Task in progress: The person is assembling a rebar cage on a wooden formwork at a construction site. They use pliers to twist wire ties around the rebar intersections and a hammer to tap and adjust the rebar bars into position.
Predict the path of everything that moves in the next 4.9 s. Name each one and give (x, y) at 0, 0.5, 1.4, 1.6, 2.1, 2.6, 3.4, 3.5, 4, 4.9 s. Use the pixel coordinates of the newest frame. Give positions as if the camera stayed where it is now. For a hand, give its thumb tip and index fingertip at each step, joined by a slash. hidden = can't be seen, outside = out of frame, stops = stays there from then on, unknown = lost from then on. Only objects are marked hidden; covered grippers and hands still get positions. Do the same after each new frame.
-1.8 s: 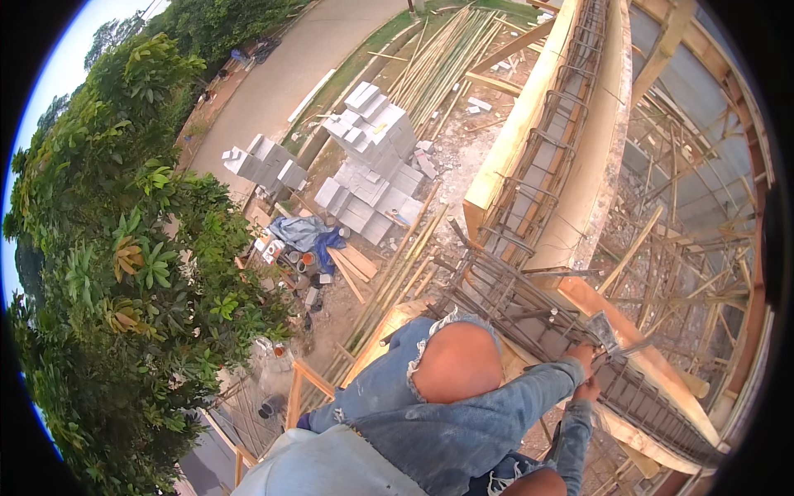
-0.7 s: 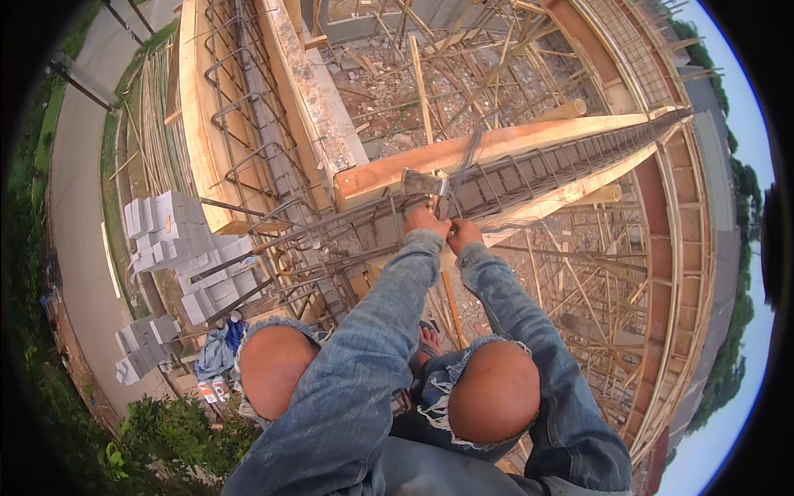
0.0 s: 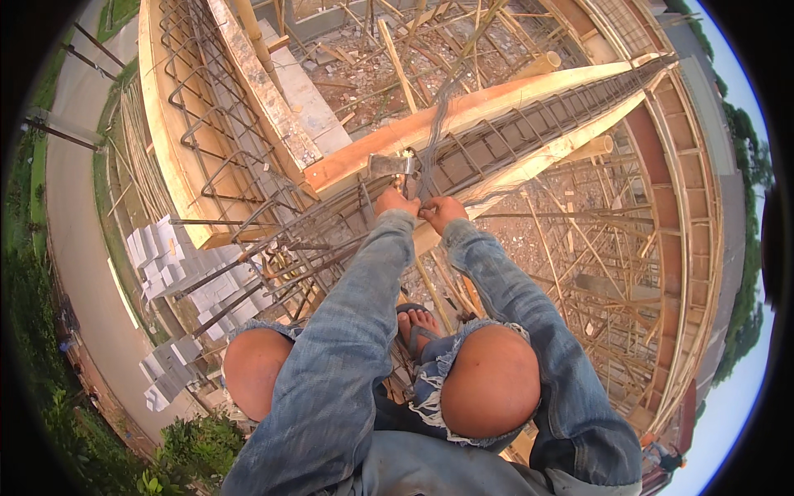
hatchet hammer with wooden handle: (398, 174) (412, 166) (422, 177) (449, 161) (465, 151) (466, 152) (453, 168) (443, 152) (373, 102) (371, 165)
black-handled pliers: (404, 184) (420, 180) (429, 206) (444, 213) (464, 191) (464, 194) (448, 223) (444, 202) (396, 220) (377, 169)
left hand: (414, 202)/(397, 199) (428, 195)/(409, 189) (427, 172)/(421, 176) (456, 176)/(449, 176) (482, 172)/(480, 173) (482, 177)/(478, 180) (474, 184)/(467, 187) (444, 170)/(445, 166) (324, 222)/(348, 181) (388, 184)/(376, 183)
right hand: (422, 215)/(427, 208) (434, 208)/(439, 205) (499, 135)/(466, 143) (489, 144)/(493, 160) (497, 144)/(493, 154) (494, 148)/(492, 158) (458, 205)/(467, 200) (449, 211)/(457, 206) (435, 194)/(439, 191) (442, 236)/(443, 233)

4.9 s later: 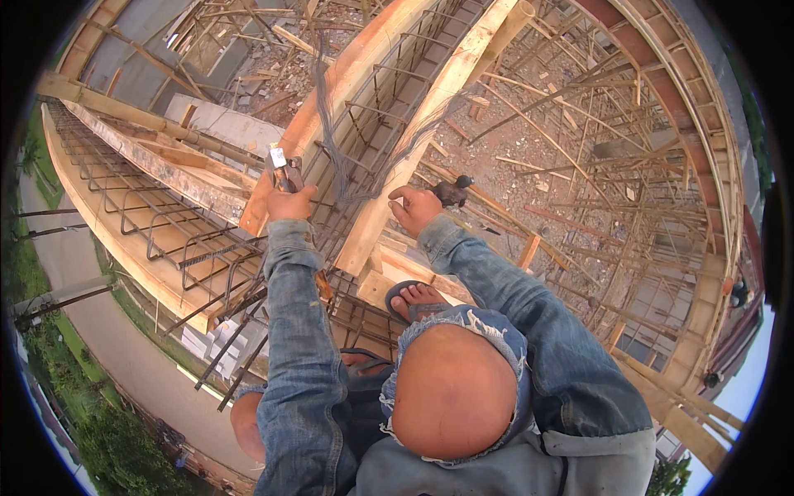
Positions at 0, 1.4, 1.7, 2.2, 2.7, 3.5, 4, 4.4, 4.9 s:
hatchet hammer with wooden handle: (285, 184) (320, 180) (307, 157) (300, 164) (138, 289) (161, 487) (126, 451) (125, 376) (135, 369)
black-handled pliers: (294, 184) (336, 190) (304, 139) (301, 154) (162, 295) (169, 478) (135, 434) (144, 357) (158, 350)
bundle of tie wire: (347, 198) (347, 198) (347, 198) (321, 140) (374, 136) (345, 133) (337, 151) (334, 145) (335, 144)
left hand: (312, 190)/(302, 195) (342, 165)/(334, 172) (335, 145)/(325, 155) (333, 164)/(323, 171) (152, 261)/(144, 266) (144, 477)/(149, 483) (102, 434)/(109, 442) (105, 347)/(112, 365) (124, 338)/(125, 353)
right hand: (393, 205)/(394, 200) (356, 191)/(366, 170) (389, 169)/(365, 136) (361, 173)/(336, 146) (394, 108)/(390, 100) (371, 122)/(352, 98) (351, 143)/(359, 136) (346, 160)/(357, 147) (352, 160)/(356, 142)

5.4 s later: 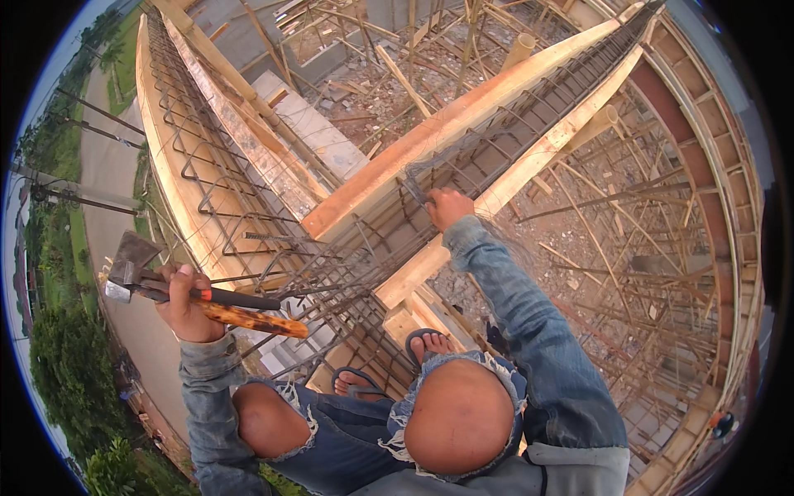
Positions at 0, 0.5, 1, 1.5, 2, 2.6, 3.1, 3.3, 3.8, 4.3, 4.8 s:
hatchet hammer with wooden handle: (176, 299) (190, 291) (179, 298) (182, 297) (183, 298) (180, 299) (181, 298) (184, 297) (188, 298) (188, 301) (211, 290)
black-handled pliers: (206, 295) (213, 290) (201, 297) (206, 296) (206, 297) (201, 299) (204, 297) (208, 297) (208, 298) (210, 300) (233, 293)
left hand: (183, 271)/(171, 273) (196, 265)/(188, 275) (176, 272)/(171, 284) (181, 271)/(176, 282) (183, 271)/(177, 284) (173, 273)/(170, 283) (173, 270)/(171, 281) (178, 268)/(174, 279) (181, 269)/(177, 279) (182, 271)/(178, 284) (221, 264)/(211, 272)
right hand: (429, 206)/(431, 196) (426, 216)/(431, 205) (414, 223)/(418, 220) (414, 226)/(418, 222) (412, 231)/(415, 227) (401, 243)/(403, 239) (415, 262)/(416, 257) (430, 246)/(432, 243) (476, 177)/(480, 173) (447, 181)/(448, 175) (453, 185)/(453, 181)

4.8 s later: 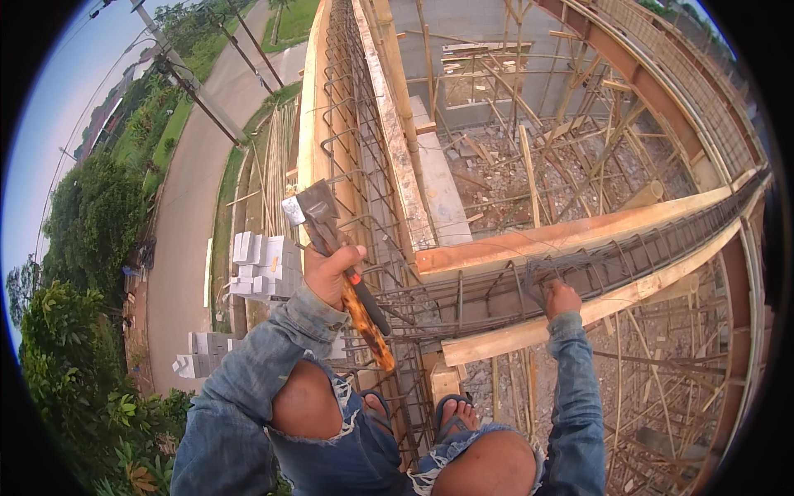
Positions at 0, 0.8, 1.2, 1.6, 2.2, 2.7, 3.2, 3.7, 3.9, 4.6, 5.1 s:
hatchet hammer with wooden handle: (333, 263) (337, 265) (340, 267) (335, 265) (331, 269) (316, 262) (322, 262) (337, 270) (326, 267) (346, 274) (387, 298)
black-handled pliers: (352, 278) (357, 277) (359, 281) (354, 281) (352, 282) (332, 276) (337, 281) (352, 292) (346, 286) (367, 285) (396, 316)
bundle of tie wire: (533, 288) (533, 288) (533, 288) (533, 288) (533, 288) (533, 288) (533, 288) (533, 288) (531, 286) (524, 307) (459, 319)
left hand: (358, 248)/(343, 248) (363, 246)/(357, 245) (367, 254)/(355, 251) (361, 252)/(344, 250) (353, 249)/(337, 252) (332, 240)/(321, 241) (338, 243)/(328, 242) (358, 262)/(342, 256) (348, 249)/(334, 249) (374, 247)/(363, 249) (426, 295)/(418, 290)
right hand: (549, 290)/(550, 286) (557, 298)/(570, 292) (555, 300)/(567, 305) (553, 295)/(557, 298) (554, 296)/(558, 302) (554, 298)/(560, 297) (518, 300)/(534, 293) (517, 298)/(535, 286) (512, 289)/(528, 285) (508, 305)/(515, 301) (447, 335)/(454, 326)

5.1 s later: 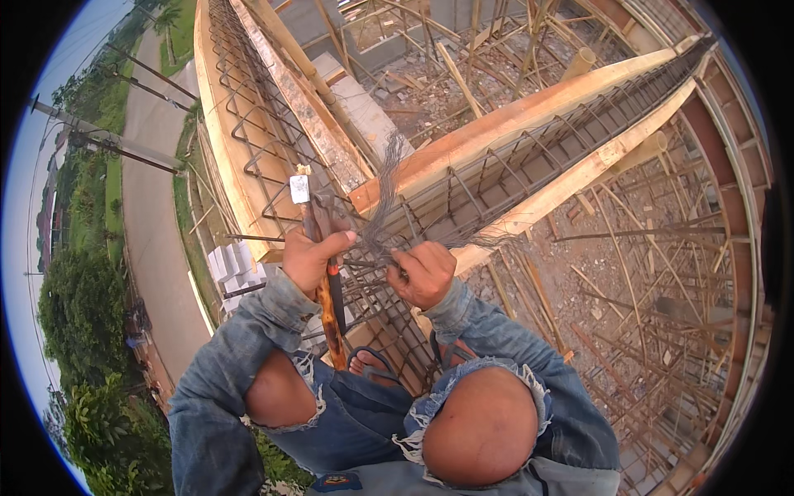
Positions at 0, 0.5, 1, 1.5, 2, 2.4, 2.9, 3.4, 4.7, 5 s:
hatchet hammer with wooden handle: (315, 250) (326, 256) (323, 252) (320, 253) (308, 243) (286, 232) (256, 223) (264, 235) (95, 339) (102, 356)
black-handled pliers: (331, 265) (339, 275) (337, 272) (334, 272) (325, 262) (305, 250) (286, 241) (291, 253) (104, 330) (109, 350)
bundle of tie wire: (377, 244) (381, 242) (373, 244) (368, 254) (368, 251) (372, 244) (382, 227) (382, 242) (520, 151) (517, 159)
left hand: (350, 232)/(346, 230) (360, 256)/(358, 240) (360, 254)/(354, 233) (353, 242)/(345, 245) (338, 241)/(330, 241) (320, 228)/(312, 232) (291, 211)/(281, 219) (296, 221)/(288, 214) (68, 308)/(69, 300) (74, 322)/(77, 316)
right hand: (396, 266)/(397, 254) (396, 260)/(395, 246) (388, 263)/(386, 250) (394, 280)/(383, 272) (390, 268)/(390, 260) (394, 258)/(394, 248) (405, 247)/(407, 217) (392, 261)/(405, 235) (542, 155)/(547, 147) (531, 195)/(539, 179)

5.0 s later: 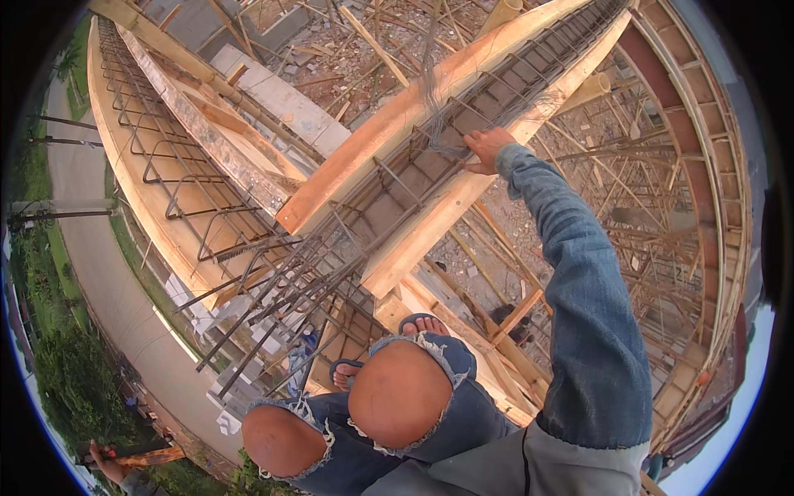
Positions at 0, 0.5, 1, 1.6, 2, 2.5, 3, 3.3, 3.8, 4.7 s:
hatchet hammer with wooden handle: (124, 459) hidden hidden hidden hidden hidden hidden hidden outside hidden
black-handled pliers: (127, 450) hidden hidden hidden outside hidden hidden outside outside hidden
right hand: (469, 163)/(474, 144) (535, 321)/(539, 308) (696, 397)/(695, 385) (663, 293)/(658, 280) (624, 78)/(616, 97) (691, 48)/(692, 66) (655, 137)/(655, 141) (611, 41)/(616, 57) unknown

